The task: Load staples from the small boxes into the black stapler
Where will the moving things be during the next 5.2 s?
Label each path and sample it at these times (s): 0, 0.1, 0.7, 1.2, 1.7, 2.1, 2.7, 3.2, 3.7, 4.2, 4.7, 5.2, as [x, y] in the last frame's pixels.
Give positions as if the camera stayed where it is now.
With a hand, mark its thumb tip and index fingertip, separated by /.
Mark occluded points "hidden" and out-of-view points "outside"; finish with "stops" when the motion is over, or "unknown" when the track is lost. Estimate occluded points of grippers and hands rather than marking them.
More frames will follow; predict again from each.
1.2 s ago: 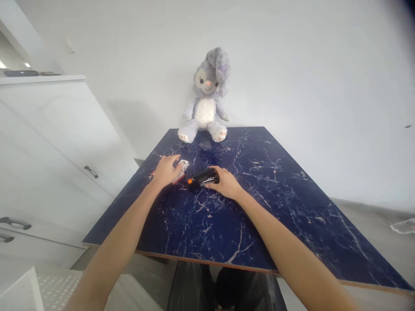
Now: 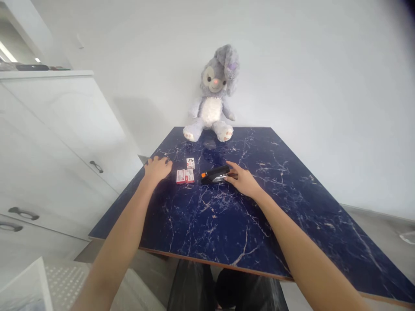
black stapler with orange tip: [216, 175] [216, 175] [218, 177] [221, 177] [224, 175] [221, 174] [219, 177] [219, 178] [215, 180] [223, 180] stops
white box with stapler picture: [191, 162] [191, 162] [185, 180] [225, 204] stops
red and white staple box: [189, 175] [189, 175] [191, 187] [192, 195] [206, 215] [206, 215] [206, 215] [206, 215] [206, 215] [205, 216] [206, 209] [220, 175]
red and white staple box: [181, 176] [181, 176] hidden hidden [200, 197] [201, 186] [203, 170] stops
left hand: [171, 161]/[170, 159] [174, 164]/[173, 162] [193, 189]/[188, 174] [191, 184]/[192, 180] [197, 189]/[198, 172] [204, 162]/[207, 156] [201, 178]/[204, 177] [202, 178]/[203, 178] [201, 178]/[202, 178] [191, 160]/[190, 167] [190, 157]/[192, 160] [212, 170]/[219, 169]
right hand: [227, 178]/[226, 162] [226, 178]/[226, 162] [225, 178]/[225, 167] [226, 178]/[224, 167] [225, 178]/[224, 168] [225, 178]/[224, 169] [225, 185]/[226, 180] [230, 185]/[230, 179] [239, 184]/[238, 183] [211, 218]/[199, 206] [212, 215]/[203, 205] [221, 183]/[220, 169]

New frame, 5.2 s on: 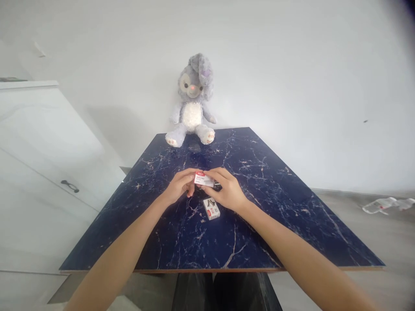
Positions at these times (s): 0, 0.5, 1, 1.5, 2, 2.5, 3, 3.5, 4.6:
red and white staple box: [204, 180] [198, 177] [196, 176] [193, 175] [192, 176] [191, 174] [198, 180] [203, 192] [200, 197]
left hand: [195, 176]/[203, 174] [189, 173]/[193, 171] [195, 173]/[194, 170] [193, 173]/[192, 170] [194, 175]/[192, 171] [191, 172]/[189, 172] [201, 181]/[199, 172] [204, 189]/[206, 188] [196, 177]/[197, 179]
right hand: [205, 188]/[202, 174] [207, 184]/[206, 171] [209, 183]/[207, 171] [210, 184]/[205, 177] [210, 182]/[209, 183] [220, 170]/[219, 170] [213, 178]/[211, 177] [227, 164]/[230, 165] [223, 185]/[221, 184]

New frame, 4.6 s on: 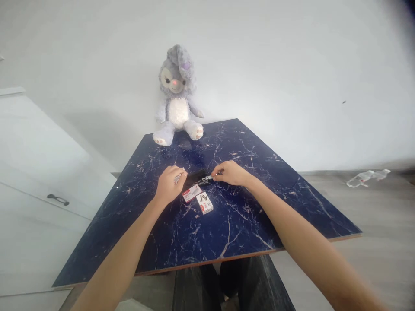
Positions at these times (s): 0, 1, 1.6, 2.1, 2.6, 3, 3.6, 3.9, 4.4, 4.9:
black stapler with orange tip: [196, 177] [204, 174] [206, 175] [204, 175] [203, 175] [202, 178] stops
red and white staple box: [191, 193] [191, 193] [193, 182] [194, 187] stops
red and white staple box: hidden hidden hidden [184, 182] [185, 178] [186, 183] [190, 181] [188, 175] [195, 183] [195, 184]
left hand: [185, 173]/[187, 176] [200, 183]/[199, 171] [196, 188]/[194, 179] [185, 189]/[192, 176] [187, 187]/[191, 174] [188, 190]/[191, 179] [191, 189]/[194, 171] [190, 182]/[190, 168] [197, 197]/[196, 181] [182, 178]/[186, 170]
right hand: [214, 178]/[212, 177] [213, 173]/[210, 154] [204, 172]/[206, 158] [204, 173]/[205, 158] [204, 172]/[205, 158] [203, 175]/[201, 159] stops

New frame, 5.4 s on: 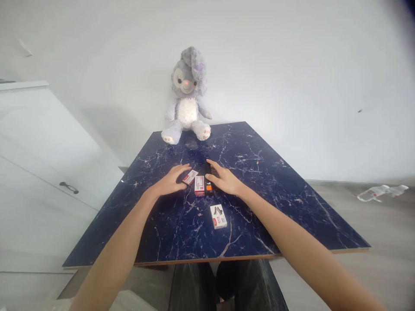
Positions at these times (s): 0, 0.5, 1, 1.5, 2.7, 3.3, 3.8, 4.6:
white box with stapler picture: [219, 216] [219, 216] [219, 216] [219, 217] [195, 167] [196, 170] stops
red and white staple box: [190, 176] [187, 174] [199, 180] [199, 182] [199, 182] [198, 184] [199, 184] [201, 181]
left hand: [187, 184]/[193, 170] [191, 181]/[190, 172] [205, 193]/[202, 165] [221, 230]/[222, 212] [191, 166]/[195, 165] [199, 183]/[197, 163] [202, 190]/[197, 163] [204, 195]/[195, 163]

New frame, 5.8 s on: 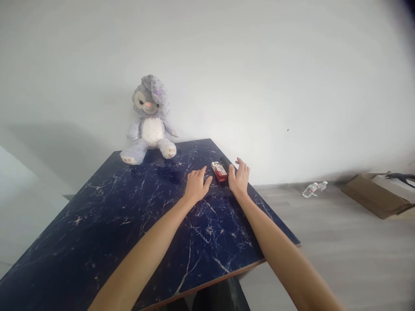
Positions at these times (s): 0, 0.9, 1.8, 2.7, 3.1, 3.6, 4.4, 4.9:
black stapler with orange tip: [226, 167] [226, 167] [226, 167] [226, 167] [222, 168] [131, 190] [119, 200] [119, 201]
white box with stapler picture: [216, 165] [216, 165] [216, 165] [216, 165] [213, 165] [122, 187] [107, 190] [107, 190]
red and white staple box: [220, 173] [220, 173] [220, 173] [220, 173] [215, 173] [119, 199] [93, 202] [93, 204]
left hand: [211, 177]/[208, 167] [160, 195]/[154, 181] [165, 202]/[165, 192] [146, 197]/[150, 193] [106, 196]/[112, 193] [101, 196]/[112, 193] [99, 207]/[99, 195] [97, 207]/[99, 201]
right hand: [233, 166]/[237, 158] [175, 192]/[177, 173] [168, 201]/[164, 198] [183, 184]/[182, 170] [223, 168]/[223, 174] [129, 193]/[135, 194] [144, 194]/[139, 187] [143, 199]/[136, 196]

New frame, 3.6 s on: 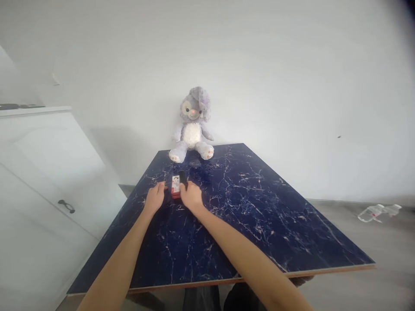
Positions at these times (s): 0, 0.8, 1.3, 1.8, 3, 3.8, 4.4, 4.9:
black stapler with orange tip: [184, 182] [173, 190] [173, 190] [173, 187] stops
white box with stapler picture: [176, 179] [163, 180] stops
red and white staple box: [176, 188] [157, 188] [156, 190] [147, 182] [186, 195] [188, 194] [186, 197] [190, 195]
left hand: [162, 184]/[167, 183] [161, 192]/[158, 184] [160, 192]/[158, 188] [149, 181]/[147, 177] [185, 198]/[188, 189] [185, 197]/[187, 189] [182, 198]/[185, 190] [187, 199]/[188, 190]
right hand: [183, 184]/[185, 186] [193, 187]/[188, 181] [192, 191]/[186, 188] [196, 179]/[194, 177] [200, 187]/[199, 187] [199, 186]/[198, 187] [197, 190]/[199, 188] [197, 191]/[199, 187]

